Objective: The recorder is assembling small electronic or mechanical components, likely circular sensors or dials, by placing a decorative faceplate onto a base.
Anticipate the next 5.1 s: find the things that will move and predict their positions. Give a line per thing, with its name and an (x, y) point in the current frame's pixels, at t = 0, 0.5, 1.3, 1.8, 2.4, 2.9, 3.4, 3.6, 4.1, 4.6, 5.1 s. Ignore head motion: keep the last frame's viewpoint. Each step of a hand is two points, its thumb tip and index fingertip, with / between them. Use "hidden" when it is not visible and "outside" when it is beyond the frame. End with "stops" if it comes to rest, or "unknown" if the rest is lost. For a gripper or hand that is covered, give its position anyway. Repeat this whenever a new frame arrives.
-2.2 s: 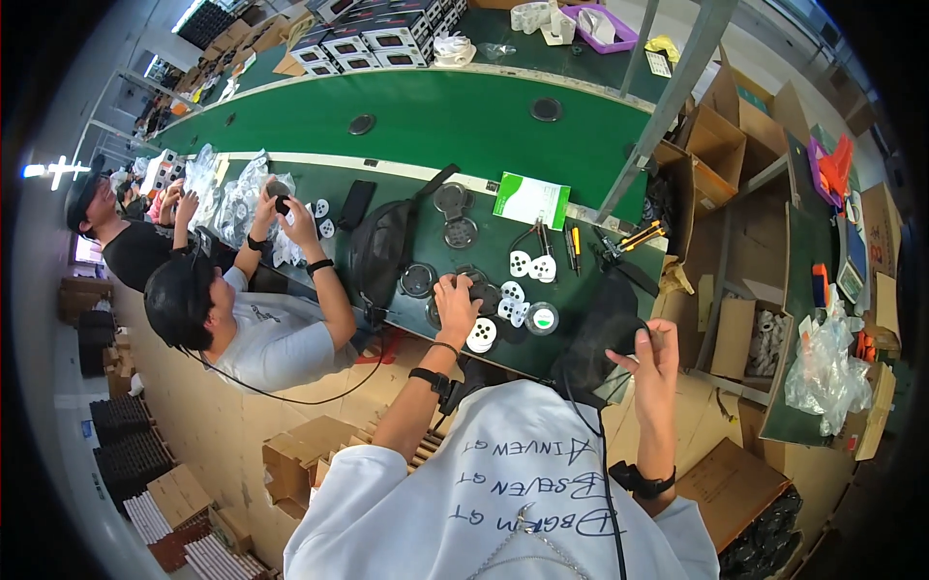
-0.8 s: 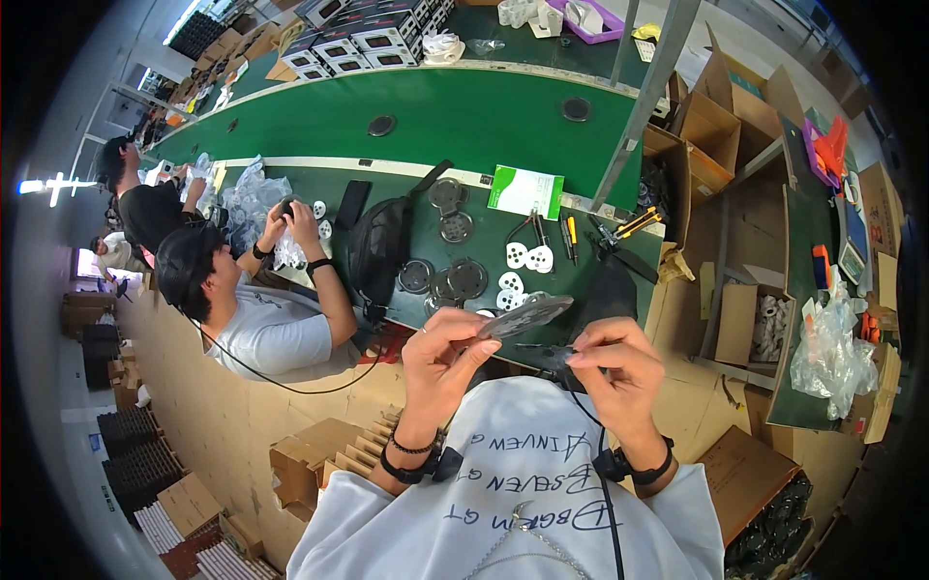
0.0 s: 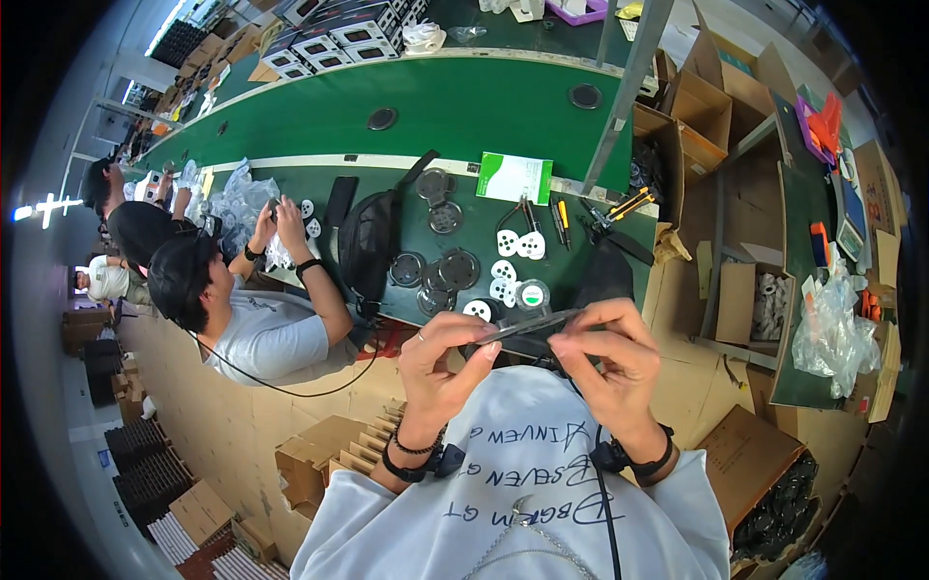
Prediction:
smoky translucent round base: (528, 325) (528, 315) (533, 322) (664, 190) hidden hidden hidden hidden hidden hidden hidden
black round adhesive pad: (528, 339) (528, 328) (533, 328) (665, 193) hidden hidden hidden hidden hidden hidden hidden
white perforated backing disc: (478, 312) (478, 312) (478, 312) (478, 312) (476, 311) (493, 331) (500, 339) (500, 342) (505, 345) (515, 329) (488, 299)
left hand: (498, 349)/(490, 332) (498, 346)/(489, 328) (502, 348)/(494, 332) (441, 280)/(442, 266) (478, 314)/(471, 296) (497, 341)/(487, 291) (503, 350)/(494, 299) (505, 353)/(495, 300) (508, 356)/(501, 309) (517, 351)/(505, 307) (474, 297)/(482, 297)
right hand: (559, 350)/(553, 341) (568, 339)/(571, 321) (568, 317)/(575, 300) (692, 199)/(695, 187) (714, 280)/(714, 256) (555, 353)/(548, 323) (538, 353)/(529, 323) (537, 358)/(528, 328) (540, 356)/(535, 327) (542, 345)/(556, 320) (562, 341)/(557, 322)

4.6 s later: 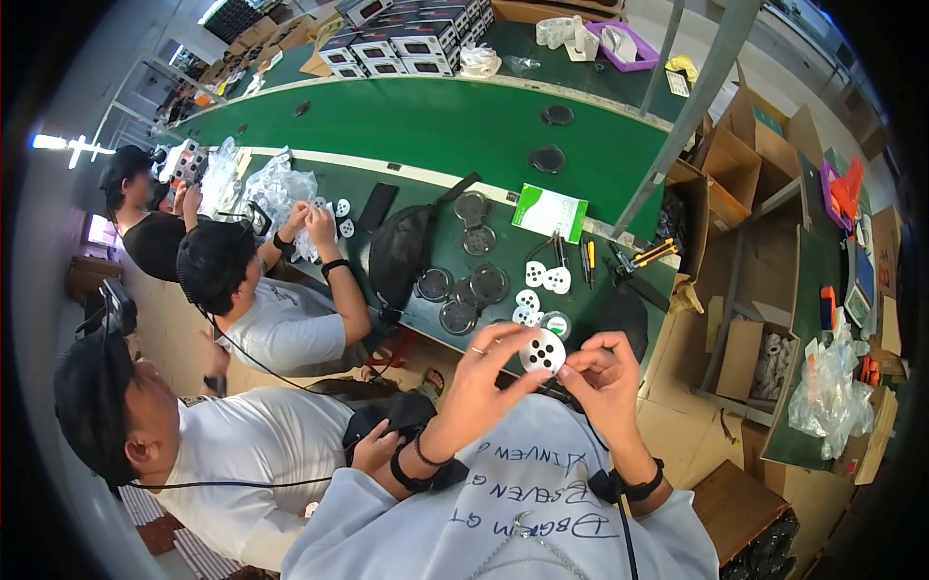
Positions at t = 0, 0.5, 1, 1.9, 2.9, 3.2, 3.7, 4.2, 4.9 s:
smoky translucent round base: (489, 283) (489, 283) (489, 283) (510, 295) (569, 352) (572, 352) (568, 350) (564, 339) hidden
black round adhesive pad: hidden (557, 354) (632, 336) (573, 344) (572, 376) (574, 370) (567, 357) (563, 341) hidden
white perforated backing disc: (543, 352) (516, 322) (529, 307) (529, 307) (529, 307) (529, 307) (529, 307) hidden hidden
left hand: (540, 373)/(536, 331) (503, 318)/(510, 320) (492, 300)/(469, 274) (487, 302)/(488, 285) (528, 374)/(524, 356) (532, 374)/(529, 357) (530, 372)/(521, 353) (531, 352)/(527, 332) (492, 344)/(484, 321)
right hand: (563, 371)/(579, 349) (580, 370)/(578, 352) (650, 339)/(660, 335) (596, 357)/(599, 342) (594, 380)/(592, 378) (596, 376)/(596, 371) (595, 359)/(609, 340) (580, 352)/(589, 325) (703, 316)/(704, 303)

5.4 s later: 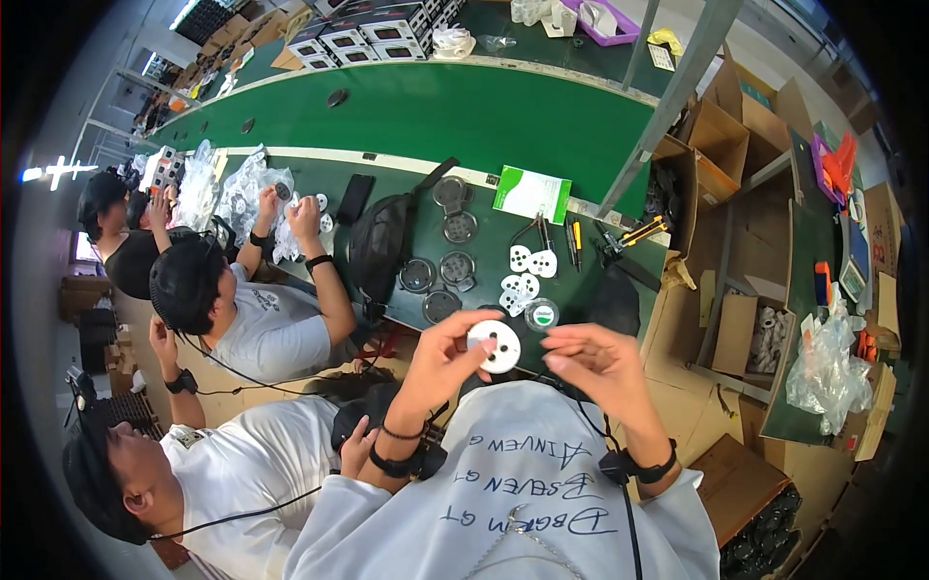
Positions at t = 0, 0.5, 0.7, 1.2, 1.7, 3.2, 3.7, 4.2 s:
black round adhesive pad: hidden hidden hidden hidden hidden hidden (536, 356) (618, 338)
white perforated backing disc: (493, 347) (517, 363) (520, 364) (527, 367) (529, 369) (532, 345) (520, 345) (524, 286)
left hand: (493, 344)/(498, 313) (517, 365)/(524, 321) (521, 364)/(526, 324) (528, 367)/(538, 328) (530, 367)/(537, 330) (523, 358)/(511, 319) (509, 339)/(513, 334) (484, 299)/(474, 286)
right hand: (556, 361)/(553, 332) (552, 383)/(543, 357) (553, 379)/(547, 351) (558, 384)/(548, 356) (560, 386)/(552, 357) (558, 364)/(570, 336) (555, 374)/(552, 360) (634, 338)/(643, 332)

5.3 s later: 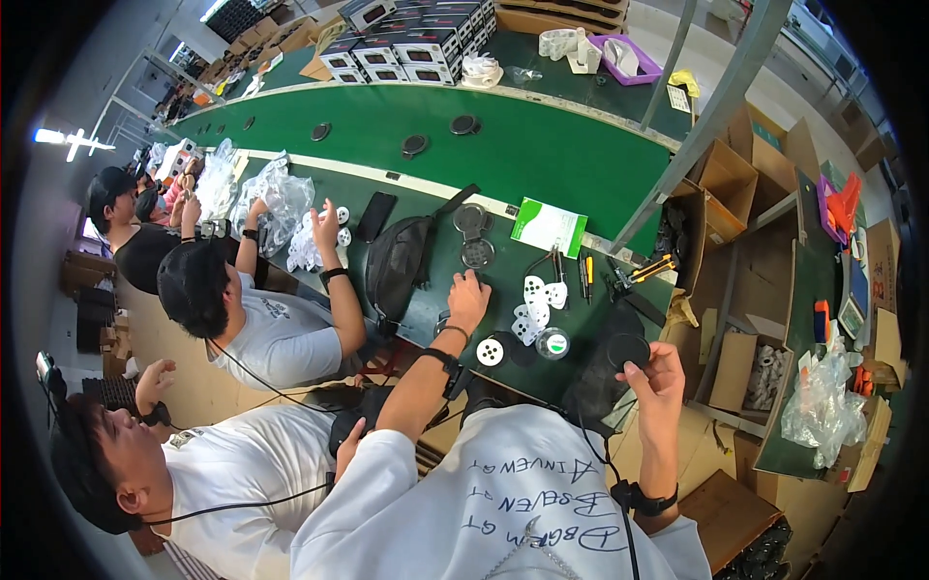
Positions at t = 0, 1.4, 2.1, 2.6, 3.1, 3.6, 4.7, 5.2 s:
smoky translucent round base: (467, 290) (664, 352) (679, 348) (691, 360) (694, 357) hidden hidden hidden
black round adhesive pad: (629, 352) (570, 397) (571, 388) (572, 374) (568, 361) hidden hidden hidden
white perforated backing disc: (489, 351) (489, 351) (489, 351) (489, 351) (489, 351) (489, 351) (528, 374) (531, 376)
left hand: (484, 287)/(470, 274) (530, 392)/(520, 378) (537, 383)/(525, 366) (538, 387)/(526, 369) (537, 366)/(530, 337) (478, 342)/(465, 323) (541, 377)/(550, 336) (544, 380)/(552, 339)
right hand: (629, 366)/(643, 348) (594, 396)/(591, 396) (597, 394)/(606, 391) (602, 379)/(629, 373) (595, 363)/(606, 351) (701, 333)/(703, 322) (563, 392)/(555, 366) (562, 391)/(557, 366)

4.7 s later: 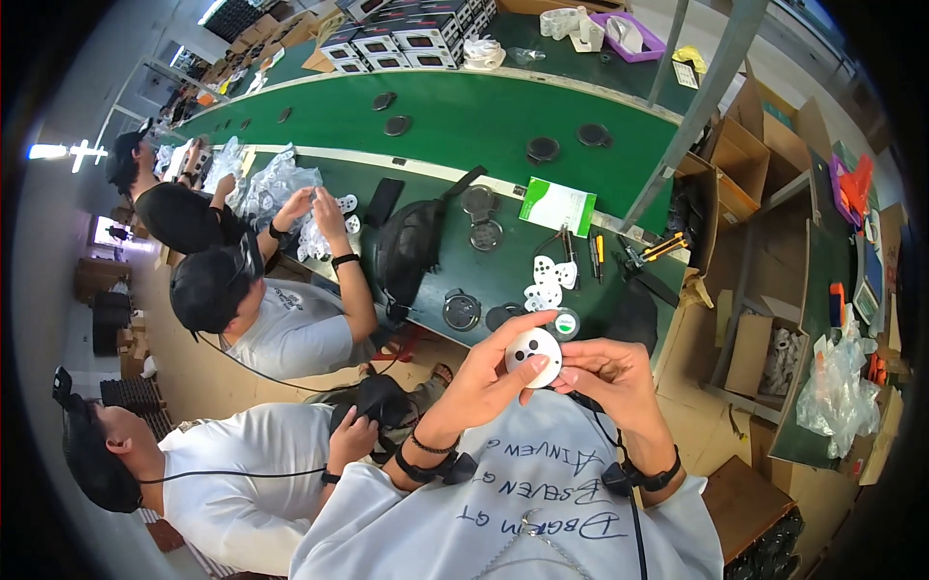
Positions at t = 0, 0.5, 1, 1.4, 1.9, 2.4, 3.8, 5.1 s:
smoky translucent round base: (485, 235) (485, 235) (485, 235) (485, 235) (485, 235) (485, 235) (479, 246) (555, 318)
black round adhesive pad: hidden hidden hidden hidden hidden (555, 347) (656, 321) (560, 356)
white perforated backing disc: (533, 357) (535, 360) (544, 346) (556, 343) (562, 335) (528, 328) (547, 291) (547, 291)
left hand: (544, 360)/(553, 316) (548, 362)/(556, 319) (534, 359)/(530, 329) (546, 368)/(549, 347) (550, 364)/(551, 351) (512, 328)/(503, 321) (486, 251)/(474, 236) (517, 343)/(513, 306)
right hand: (567, 374)/(559, 348) (567, 374)/(562, 348) (568, 360)/(570, 337) (570, 363)/(570, 339) (568, 367)/(585, 351) (579, 367)/(578, 351) (657, 341)/(673, 322) (586, 363)/(585, 356)

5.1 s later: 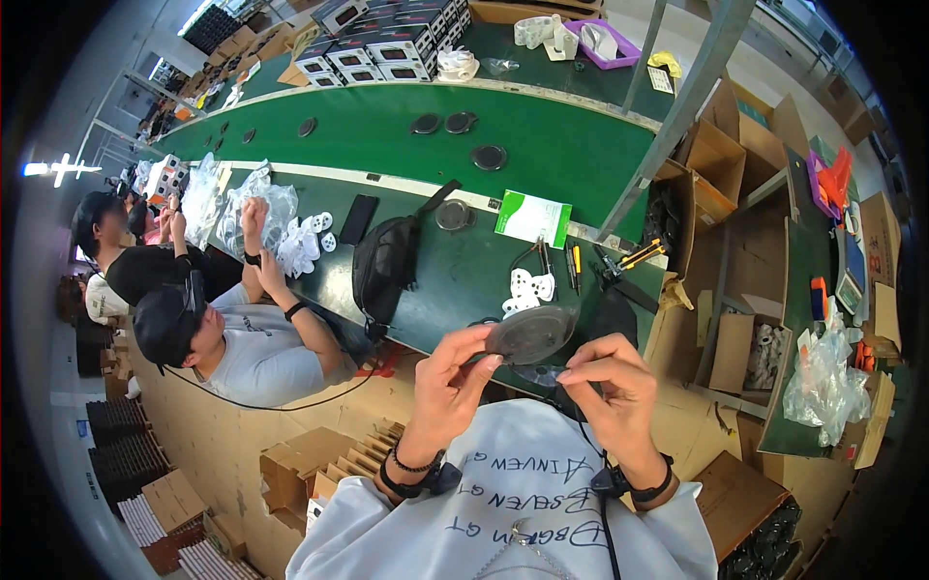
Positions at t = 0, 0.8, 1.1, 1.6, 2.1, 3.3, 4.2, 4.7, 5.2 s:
smoky translucent round base: (531, 335) (469, 316) (470, 324) (509, 334) (538, 345) (549, 350) (552, 349) (662, 264) hidden
black round adhesive pad: (539, 374) (547, 374) (544, 381) (545, 375) (541, 376) (547, 360) (548, 356) hidden hidden
left hand: (495, 362)/(489, 326) (482, 321)/(458, 288) (471, 330)/(452, 302) (479, 340)/(461, 304) (496, 366)/(492, 354) (513, 374)/(504, 362) (515, 371)/(503, 360) (500, 352)/(502, 328) (477, 351)/(477, 338)
right hand: (565, 379)/(563, 373) (567, 381)/(576, 371) (567, 385)/(573, 385) (562, 381)/(565, 373) (570, 377)/(566, 375) (576, 366)/(590, 358) (581, 354)/(611, 354) (685, 277)/(681, 275) (682, 347)/(684, 338)

